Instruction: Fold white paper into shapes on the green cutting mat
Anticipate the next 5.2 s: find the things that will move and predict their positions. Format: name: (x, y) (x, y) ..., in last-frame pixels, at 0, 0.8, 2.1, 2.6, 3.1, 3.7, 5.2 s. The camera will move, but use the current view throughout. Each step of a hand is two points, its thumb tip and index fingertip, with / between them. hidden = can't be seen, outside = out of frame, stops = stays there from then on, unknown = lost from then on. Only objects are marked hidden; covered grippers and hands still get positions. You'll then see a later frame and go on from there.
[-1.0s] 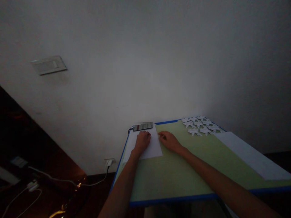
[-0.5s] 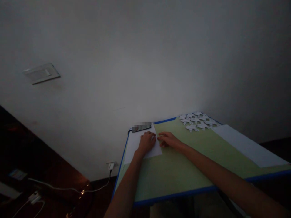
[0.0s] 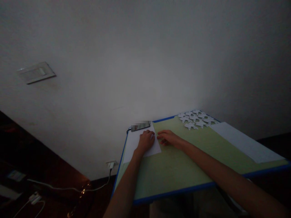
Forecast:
left hand: (153, 137)/(154, 135) (153, 137)/(155, 135) (159, 149)/(157, 135) (158, 149)/(157, 135) (156, 145)/(156, 136) (160, 143)/(157, 134) (160, 143)/(157, 133)

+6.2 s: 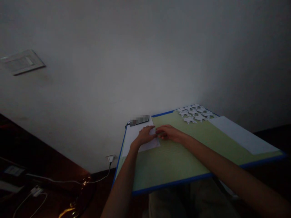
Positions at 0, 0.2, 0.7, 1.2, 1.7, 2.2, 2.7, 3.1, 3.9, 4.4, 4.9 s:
left hand: (156, 135)/(155, 127) (157, 134)/(155, 128) (156, 145)/(157, 126) (156, 145)/(156, 128) (156, 133)/(154, 127) (155, 134)/(154, 128) (155, 135)/(154, 128) (155, 136)/(154, 128) (155, 135)/(154, 129) (155, 131)/(155, 129) (154, 132)/(155, 129)
right hand: (157, 130)/(156, 131) (157, 130)/(155, 130) (157, 130)/(154, 129) (157, 130)/(155, 129) (157, 131)/(155, 130) (156, 131)/(154, 130) (156, 131)/(155, 130) (156, 132)/(155, 131) (155, 139)/(153, 131) (153, 136)/(152, 133) (153, 137)/(151, 132)

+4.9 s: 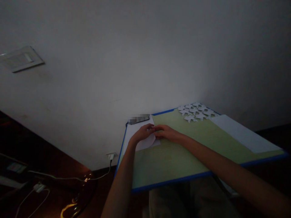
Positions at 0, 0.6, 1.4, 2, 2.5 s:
white paper sheet: (141, 134) (142, 134) (142, 134) (141, 130) (139, 124)
left hand: (155, 130)/(155, 128) (153, 131)/(154, 127) (154, 129)/(154, 125) (141, 118)/(142, 117) (152, 124)/(153, 123)
right hand: (153, 135)/(151, 131) (156, 136)/(152, 129) (157, 139)/(152, 130) (152, 135)/(153, 135) (154, 125)/(158, 131)

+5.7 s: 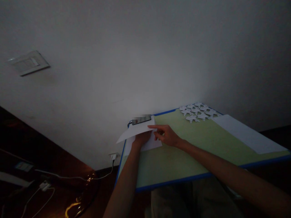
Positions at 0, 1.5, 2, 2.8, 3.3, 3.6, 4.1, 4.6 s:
white paper sheet: (136, 129) (136, 130) (143, 130) (153, 124) (157, 128) (163, 133) (166, 134) (163, 138)
right hand: (155, 134)/(147, 126) (155, 134)/(147, 129) (163, 118)/(161, 121) (170, 118)/(171, 116) (173, 114)/(174, 111) (167, 116)/(171, 109) (171, 116)/(170, 115) (163, 125)/(157, 126)

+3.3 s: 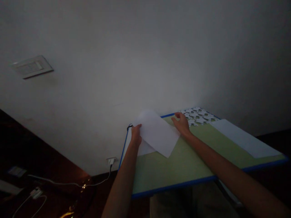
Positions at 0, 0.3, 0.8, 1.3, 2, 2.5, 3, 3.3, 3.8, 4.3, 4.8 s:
white paper sheet: (157, 132) (162, 137) (166, 138) (163, 141) (164, 141) (165, 140) (164, 135) (163, 132) (158, 125) (153, 115) (154, 100)
left hand: (143, 124)/(140, 121) (147, 124)/(146, 120) (149, 125)/(149, 122) (142, 121)/(147, 124) (145, 124)/(149, 121) (143, 122)/(147, 122) unknown
right hand: (172, 118)/(174, 115) (166, 120)/(171, 113) (170, 120)/(169, 119) (163, 129)/(157, 130) (160, 130)/(154, 122) (161, 131)/(154, 130) (165, 133)/(154, 133) (155, 142)/(149, 130) (161, 130)/(154, 127) (159, 113)/(157, 106) (159, 91)/(157, 67)

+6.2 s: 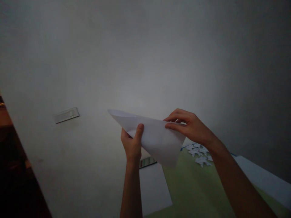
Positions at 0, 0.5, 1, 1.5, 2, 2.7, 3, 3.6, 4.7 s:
white paper sheet: (156, 136) (158, 140) (158, 144) (165, 135) (164, 136) (169, 141) (166, 138) (162, 139) (162, 140)
left hand: (141, 124)/(135, 122) (135, 129)/(133, 122) (131, 129)/(130, 121) (144, 124)/(142, 124) (143, 124)/(140, 124) (145, 119)/(142, 121) (142, 117)/(140, 120) (131, 120)/(134, 121) (139, 119)/(137, 122)
right hand: (167, 125)/(164, 124) (169, 128)/(167, 128) (168, 132)/(166, 132) (169, 124)/(168, 126) (166, 125)/(165, 126) (163, 132)/(160, 123) (164, 135)/(157, 122) (168, 136)/(161, 117) (166, 130)/(165, 131)

